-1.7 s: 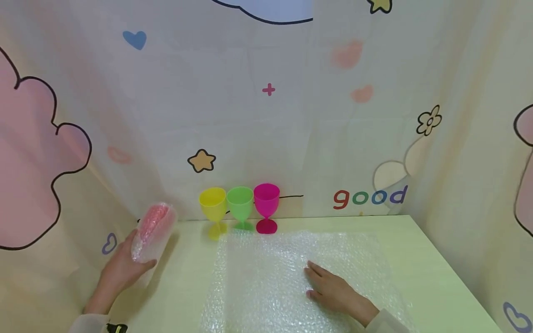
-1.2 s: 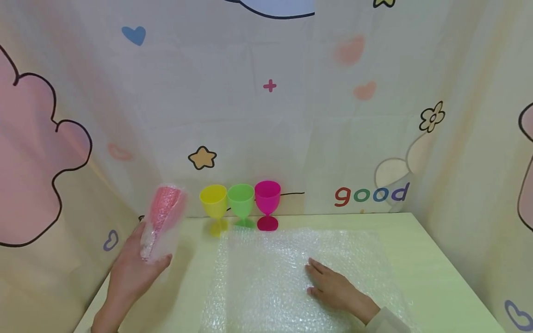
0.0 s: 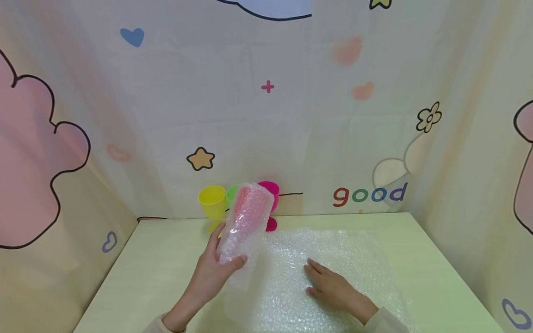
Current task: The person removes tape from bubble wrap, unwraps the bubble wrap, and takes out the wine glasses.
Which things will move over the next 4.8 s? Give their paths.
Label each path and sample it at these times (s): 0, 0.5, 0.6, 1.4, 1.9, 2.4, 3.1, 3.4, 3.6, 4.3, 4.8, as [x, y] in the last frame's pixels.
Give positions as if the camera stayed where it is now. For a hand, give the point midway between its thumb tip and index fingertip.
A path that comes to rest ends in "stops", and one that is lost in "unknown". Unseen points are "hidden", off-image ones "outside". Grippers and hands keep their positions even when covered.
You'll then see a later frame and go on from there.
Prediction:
red plastic wine glass: [247, 219] [262, 240] [265, 249] [272, 260] [278, 261] [280, 261] [281, 262] stops
small bubble wrap sheet: [246, 230] [261, 250] [265, 259] [272, 270] [277, 272] [280, 272] [283, 273] stops
left hand: [241, 234] [257, 248] [259, 253] [268, 262] [271, 265] [277, 267] [288, 269] [290, 270] [290, 269] [292, 264] [291, 264]
right hand: [307, 270] [307, 270] [307, 270] [307, 271] [306, 269] [296, 258] [290, 260] [293, 260] [294, 259] [296, 254] [296, 252]

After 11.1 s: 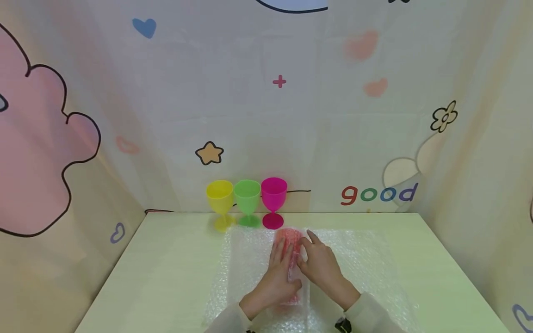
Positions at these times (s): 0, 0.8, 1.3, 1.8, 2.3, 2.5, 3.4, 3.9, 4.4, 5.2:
left hand: [296, 256] [295, 254] [295, 255] [295, 255] [296, 255] [292, 254] [286, 253] [301, 257] [303, 260] [305, 250]
right hand: [300, 245] [301, 245] [303, 245] [304, 246] [305, 246] [309, 244] [304, 241] [309, 245] [319, 249] [304, 231]

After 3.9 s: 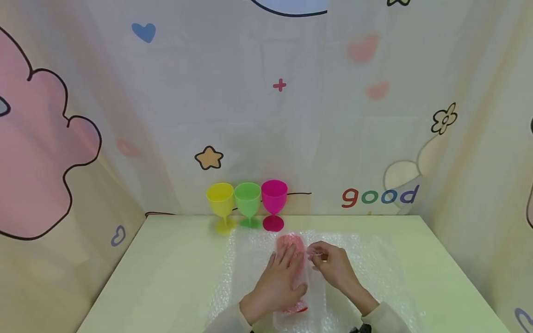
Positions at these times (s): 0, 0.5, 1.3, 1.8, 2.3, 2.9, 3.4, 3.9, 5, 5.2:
right hand: [310, 248] [320, 251] [305, 234] [306, 233] [313, 233] [319, 237] [315, 233] [307, 231] [320, 235] [322, 236]

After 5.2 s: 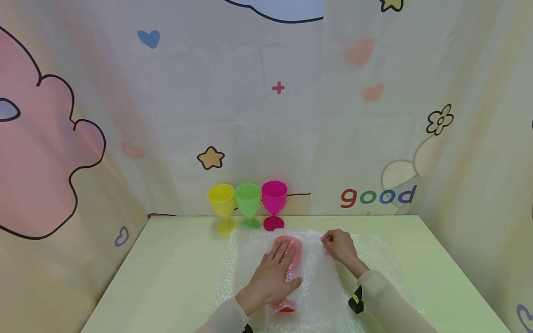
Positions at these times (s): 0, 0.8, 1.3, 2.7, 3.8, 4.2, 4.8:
red plastic wine glass: [286, 267] [290, 274] [288, 274] [282, 273] [272, 271] [267, 270] [258, 271]
small bubble wrap sheet: [302, 277] [307, 281] [305, 281] [306, 280] [300, 280] [295, 280] [291, 279]
left hand: [298, 255] [300, 259] [309, 263] [294, 259] [270, 257] [255, 260] [247, 270]
right hand: [322, 235] [326, 238] [305, 235] [317, 238] [313, 272] stops

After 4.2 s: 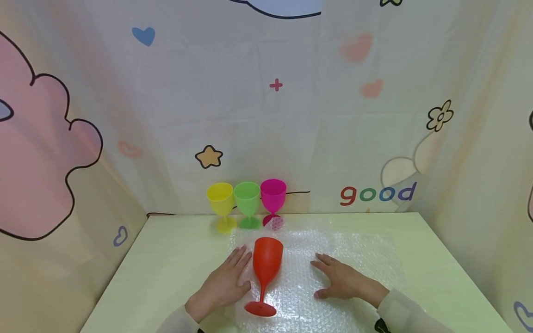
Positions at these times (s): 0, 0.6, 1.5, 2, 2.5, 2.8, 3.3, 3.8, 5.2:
red plastic wine glass: [266, 269] [257, 270] [257, 270] [261, 270] [264, 272] [265, 272] [266, 271] [268, 274] [247, 234]
left hand: [254, 259] [247, 268] [242, 267] [253, 260] [264, 287] [266, 288] [270, 288] [272, 291] [254, 252]

